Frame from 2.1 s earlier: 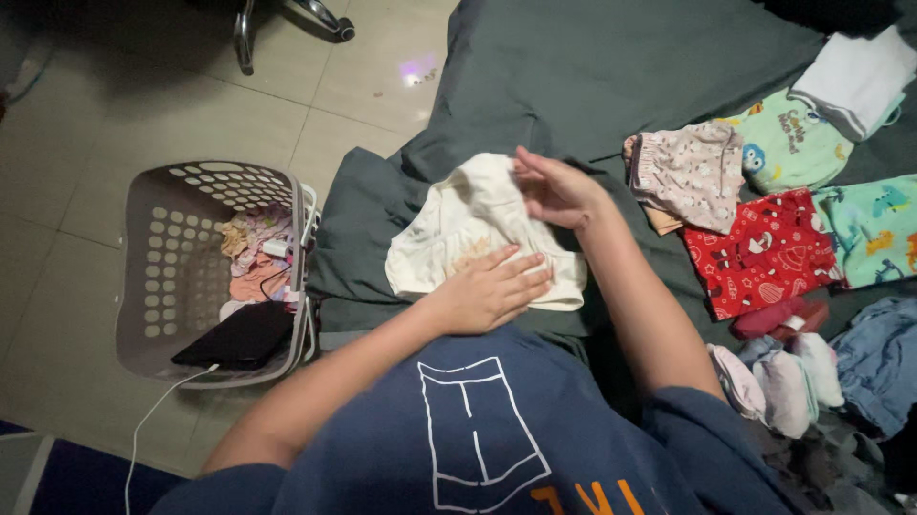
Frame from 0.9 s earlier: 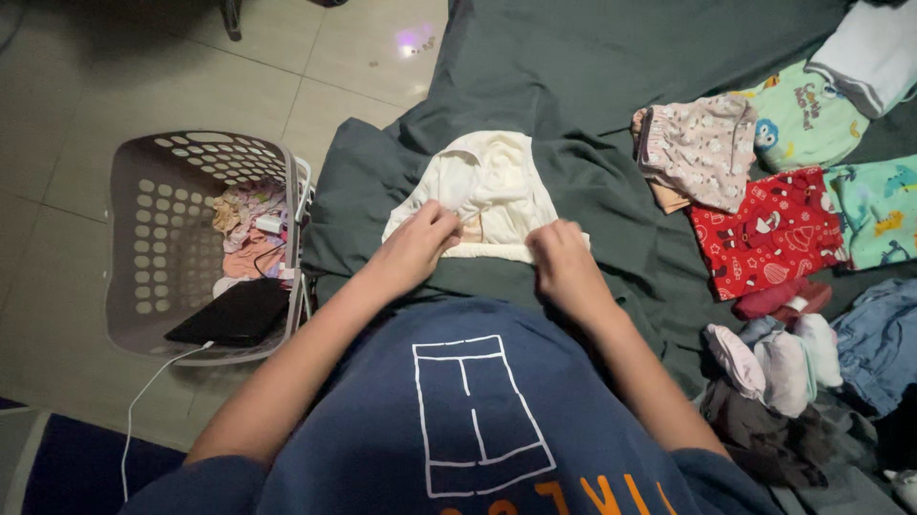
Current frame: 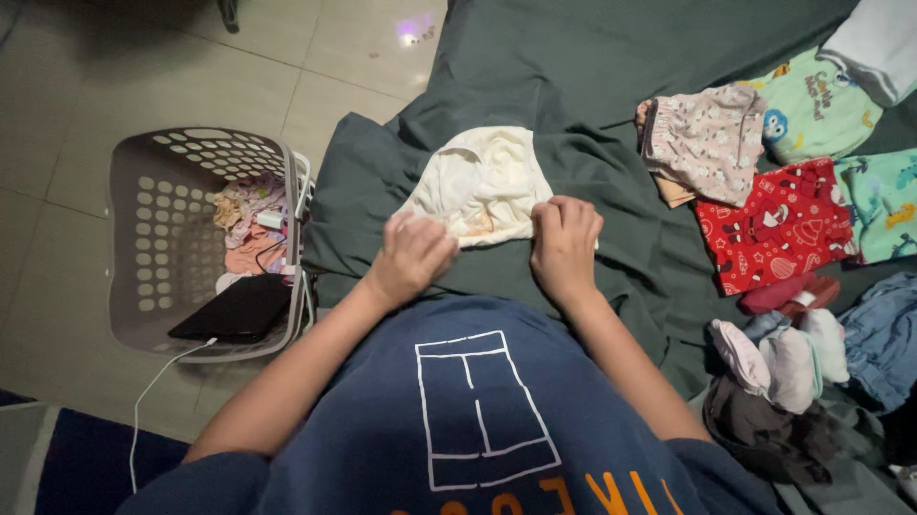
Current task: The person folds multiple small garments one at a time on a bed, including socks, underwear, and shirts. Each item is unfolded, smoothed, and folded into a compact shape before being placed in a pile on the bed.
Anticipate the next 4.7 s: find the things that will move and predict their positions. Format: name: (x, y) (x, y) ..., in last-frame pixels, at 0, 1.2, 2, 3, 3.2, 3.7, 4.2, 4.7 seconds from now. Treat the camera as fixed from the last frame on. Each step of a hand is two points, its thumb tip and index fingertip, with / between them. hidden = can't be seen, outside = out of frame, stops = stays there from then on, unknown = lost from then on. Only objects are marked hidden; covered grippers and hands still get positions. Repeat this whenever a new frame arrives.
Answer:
cream underwear: (484, 189) (484, 178) (486, 178) (483, 172) (489, 161) (481, 167) (479, 151) (474, 241)
left hand: (453, 247)/(450, 235) (452, 220)/(450, 212) (458, 227)/(457, 209) (470, 208)/(474, 184) (465, 177)/(464, 163) (463, 195)/(472, 174) (455, 159)/(453, 146) (409, 234)/(435, 226)
right hand: (537, 220)/(539, 213) (543, 210)/(548, 203) (527, 193)/(533, 187) (526, 184)/(522, 183) (518, 165)/(524, 157) (524, 194)/(510, 166) (504, 172)/(498, 143) (528, 247)/(492, 242)

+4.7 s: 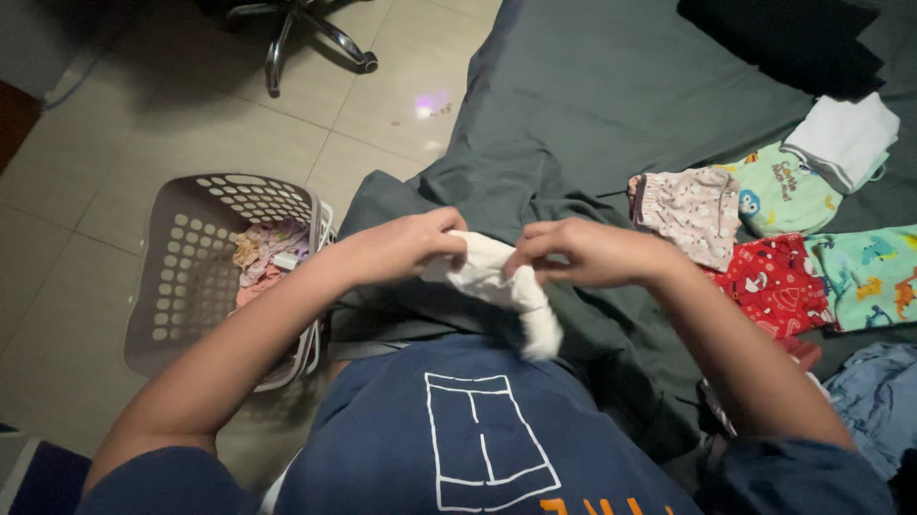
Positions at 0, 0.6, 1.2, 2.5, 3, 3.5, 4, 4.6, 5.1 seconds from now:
cream underwear: (494, 276) (481, 267) (504, 249) (521, 280) (523, 256) (513, 278) (519, 267) (507, 286) (518, 291)
left hand: (435, 266)/(459, 261) (461, 274)/(481, 233) (481, 301)/(465, 222) (514, 294)/(516, 268) (511, 259)/(519, 248) (507, 287)/(521, 255) (501, 262)/(503, 255) (493, 281)/(490, 267) (514, 310)/(511, 283)
right hand: (544, 284)/(511, 278) (505, 285)/(502, 262) (526, 266)/(535, 249) (537, 292)/(536, 265) (539, 265)/(536, 246) (523, 271)/(524, 260) (535, 282)/(539, 266) (526, 306)/(531, 277) (538, 292)/(541, 286)

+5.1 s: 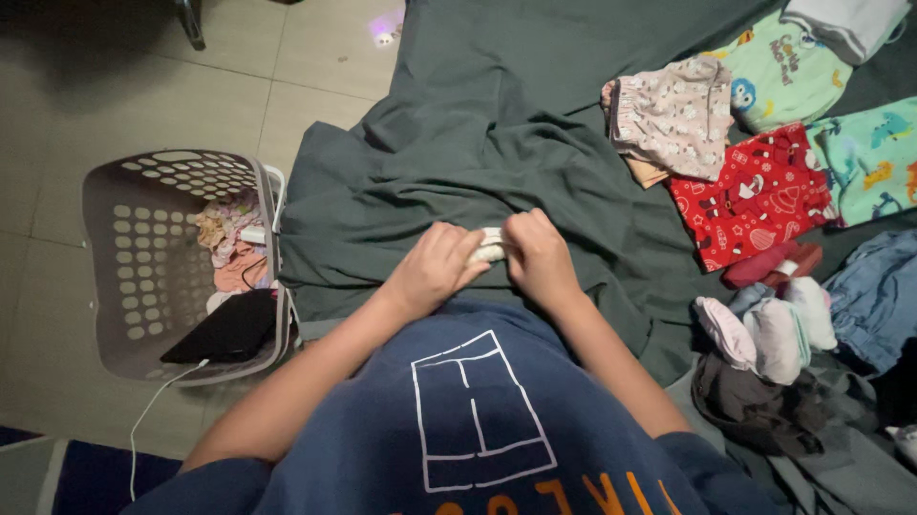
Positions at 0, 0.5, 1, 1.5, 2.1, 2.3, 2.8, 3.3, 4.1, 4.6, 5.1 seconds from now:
cream underwear: (490, 245) (456, 237) (744, 248) (697, 272) stops
yellow patterned shorts: (209, 227) (209, 227) (209, 227) (209, 227) (209, 227) (211, 251) (183, 219) (260, 209) (426, 225) (429, 214) (440, 203)
left hand: (483, 269)/(476, 241) (465, 239)/(443, 239) (771, 262)/(777, 253) (591, 195)/(591, 171) (270, 291)/(269, 287) (274, 277)/(270, 270) (233, 240)/(226, 231) (306, 234)/(279, 221) (413, 199)/(416, 179) (435, 215)/(400, 170) (476, 214)/(458, 203)
right hand: (509, 244)/(511, 237) (478, 260)/(480, 228) (744, 271)/(807, 239) (650, 204)/(723, 172) (296, 264)/(292, 245) (296, 267)/(285, 245) (265, 239)/(272, 218) (346, 184)/(332, 190) (459, 192)/(465, 179) (470, 195)/(474, 180) (452, 223)/(456, 218)

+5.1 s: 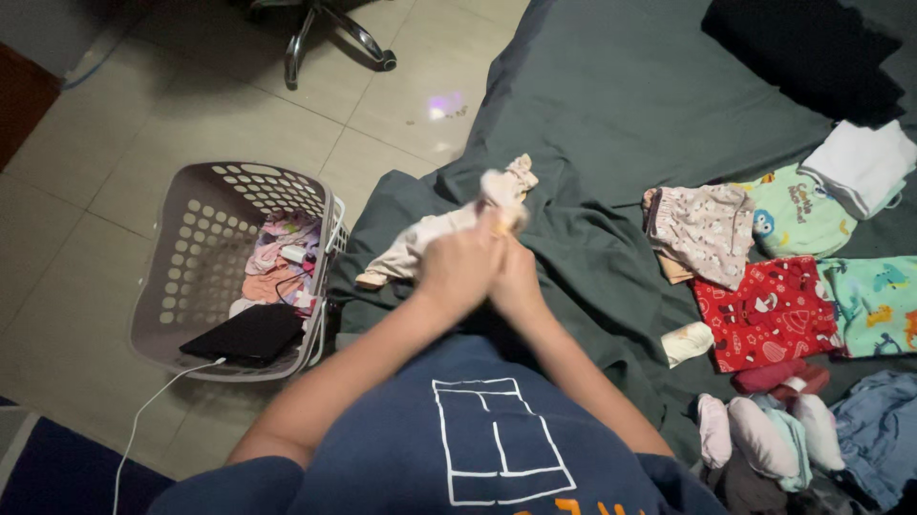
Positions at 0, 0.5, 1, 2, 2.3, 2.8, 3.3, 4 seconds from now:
yellow patterned shorts: (480, 217) (479, 236) (484, 232) (524, 260) (444, 189) (468, 242) (480, 226) (239, 303)
left hand: (503, 242)/(488, 231) (465, 202)/(451, 216) (468, 248)/(471, 260) (546, 323)/(551, 290) (345, 145)/(357, 124) (463, 306)/(476, 271) (410, 253)/(418, 250) (222, 312)/(202, 313)
right hand: (477, 250)/(481, 248) (488, 240)/(489, 237) (527, 231)/(538, 176) (461, 205)/(422, 203) (530, 174)/(495, 169) (579, 184)/(603, 183) (477, 271)/(486, 259) (318, 245)/(324, 221)

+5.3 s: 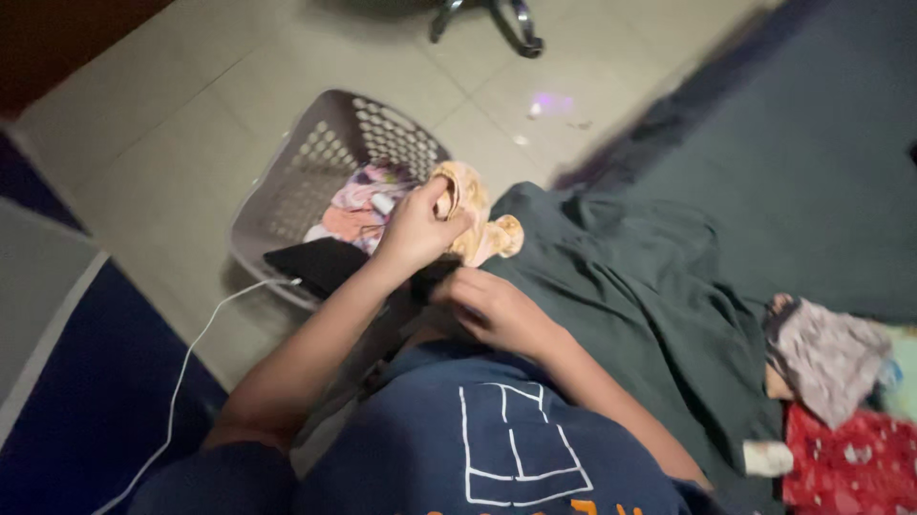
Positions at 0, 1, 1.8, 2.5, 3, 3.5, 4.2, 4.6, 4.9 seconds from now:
yellow patterned shorts: (470, 215) (589, 246) (635, 271) (854, 322) (845, 328) stops
pink underwear: hidden hidden hidden hidden hidden (365, 184) (442, 175) (612, 198) (632, 211)
left hand: (468, 215)/(465, 197) (559, 233)/(567, 193) (650, 268)/(652, 218) (794, 283)/(836, 264) (446, 215)/(445, 206) (379, 210)/(374, 214) (403, 176)/(405, 150) (513, 187)/(532, 158) (600, 158)/(608, 146)
right hand: (463, 315)/(444, 296) (596, 290)/(639, 244) (683, 305)/(660, 292) (837, 333)/outside (507, 192)/(509, 159) (435, 213)/(427, 187) (481, 184)/(481, 171) (707, 214)/(731, 188) (733, 230)/(746, 224)

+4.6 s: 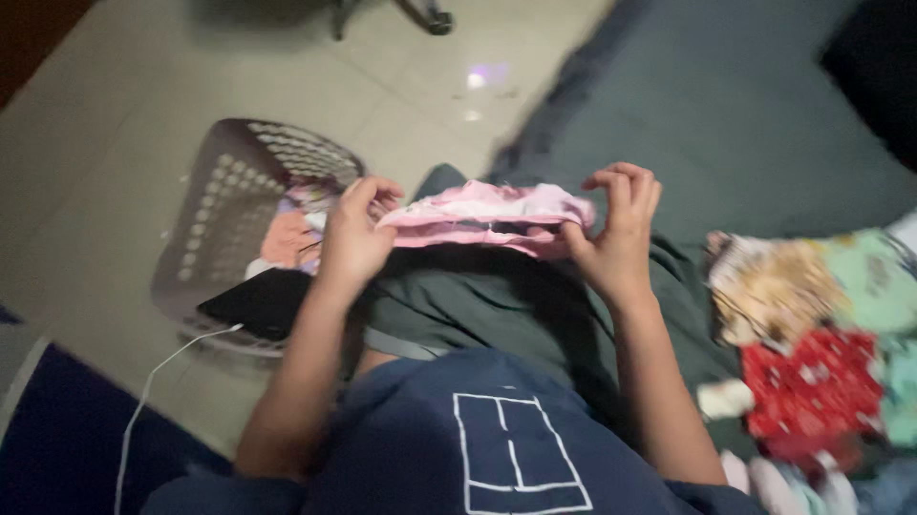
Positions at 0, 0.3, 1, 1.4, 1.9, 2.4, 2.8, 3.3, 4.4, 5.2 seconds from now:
pink underwear: (484, 219) (513, 225) (520, 195) (532, 171) (461, 183) (532, 208) (643, 184) (559, 268) (631, 240) (548, 278)
left hand: (388, 221)/(399, 188) (468, 176)/(477, 160) (542, 211)/(549, 168) (540, 181)/(566, 126) (405, 139)/(427, 99) (401, 227)/(438, 223) (504, 178)/(519, 152) (447, 287)/(459, 275) (464, 235)/(446, 230) (574, 218)/(562, 207)
right hand: (581, 219)/(593, 191) (615, 226)/(627, 217) (539, 246)/(581, 181) (510, 219)/(537, 182) (522, 197)/(523, 197) (644, 201)/(646, 189) (803, 182)/(794, 146) (633, 355)/(627, 349) (788, 334)/(780, 342) (584, 214)/(582, 195)

